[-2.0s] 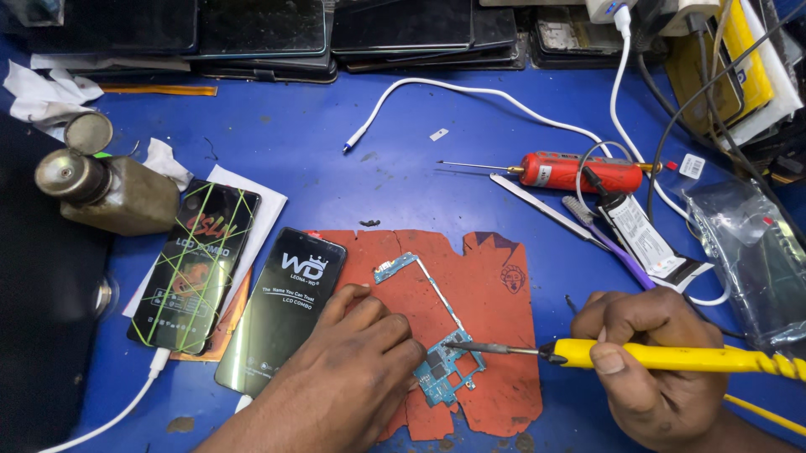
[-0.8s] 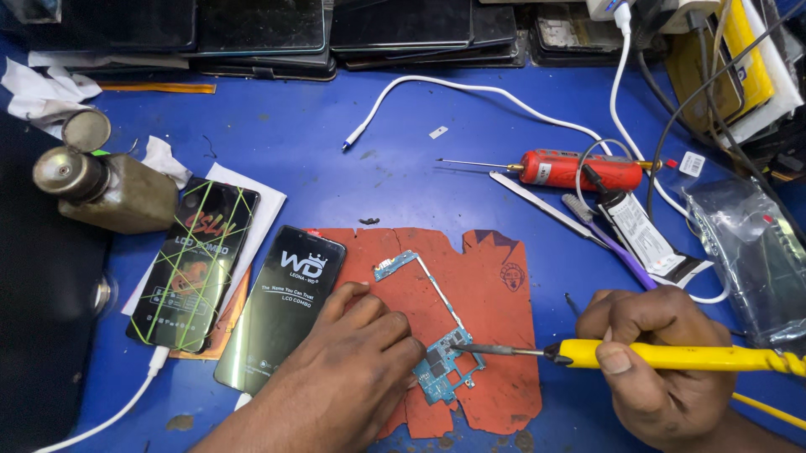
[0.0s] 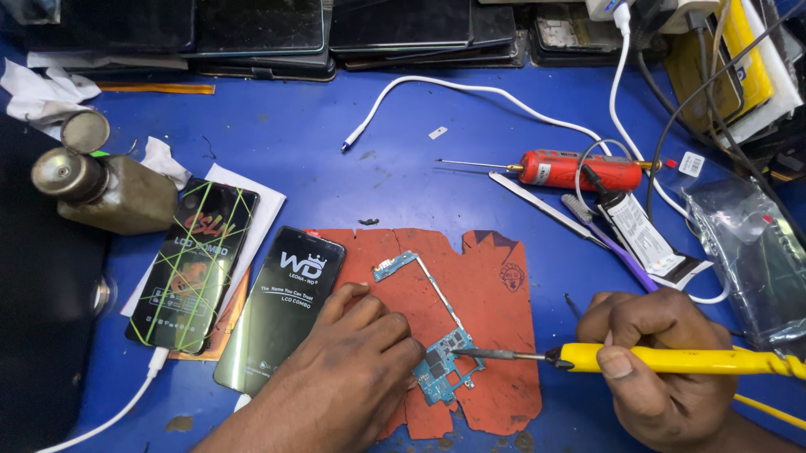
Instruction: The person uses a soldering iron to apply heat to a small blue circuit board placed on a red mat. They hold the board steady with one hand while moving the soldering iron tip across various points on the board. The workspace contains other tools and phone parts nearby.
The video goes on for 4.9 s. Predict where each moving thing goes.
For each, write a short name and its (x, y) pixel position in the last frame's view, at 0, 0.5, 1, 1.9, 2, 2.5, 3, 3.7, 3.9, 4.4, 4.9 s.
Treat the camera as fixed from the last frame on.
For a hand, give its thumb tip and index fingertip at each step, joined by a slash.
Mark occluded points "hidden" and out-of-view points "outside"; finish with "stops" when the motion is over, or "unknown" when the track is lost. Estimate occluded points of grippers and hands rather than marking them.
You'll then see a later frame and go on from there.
yellow soldering iron: (644, 360) (647, 358) (645, 356) (644, 347) (646, 348) (648, 347) (648, 346) (651, 346) stops
right hand: (609, 343)/(620, 344) (611, 342)/(623, 343) (612, 339)/(623, 338) (613, 333)/(624, 326) (609, 331)/(623, 327) (613, 330)/(625, 326) (612, 329)/(624, 325) (612, 329)/(624, 325) (619, 334)/(631, 330) stops

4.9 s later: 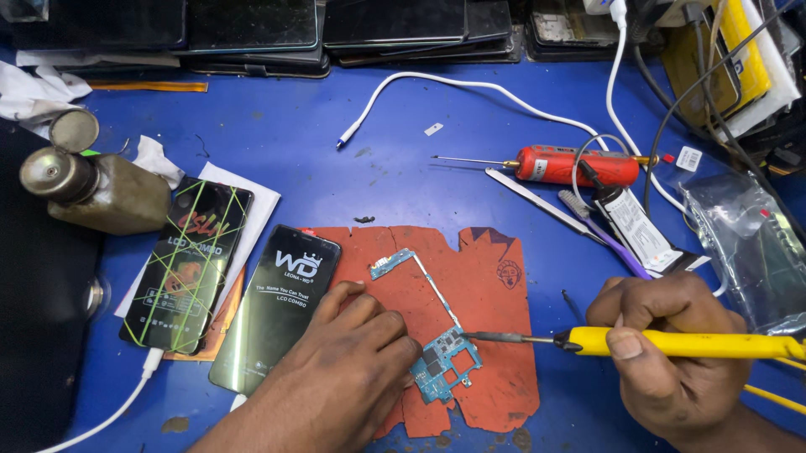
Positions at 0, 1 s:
yellow soldering iron: (652, 344) (764, 138)
right hand: (617, 326)/(632, 324) (804, 92)/(734, 124)

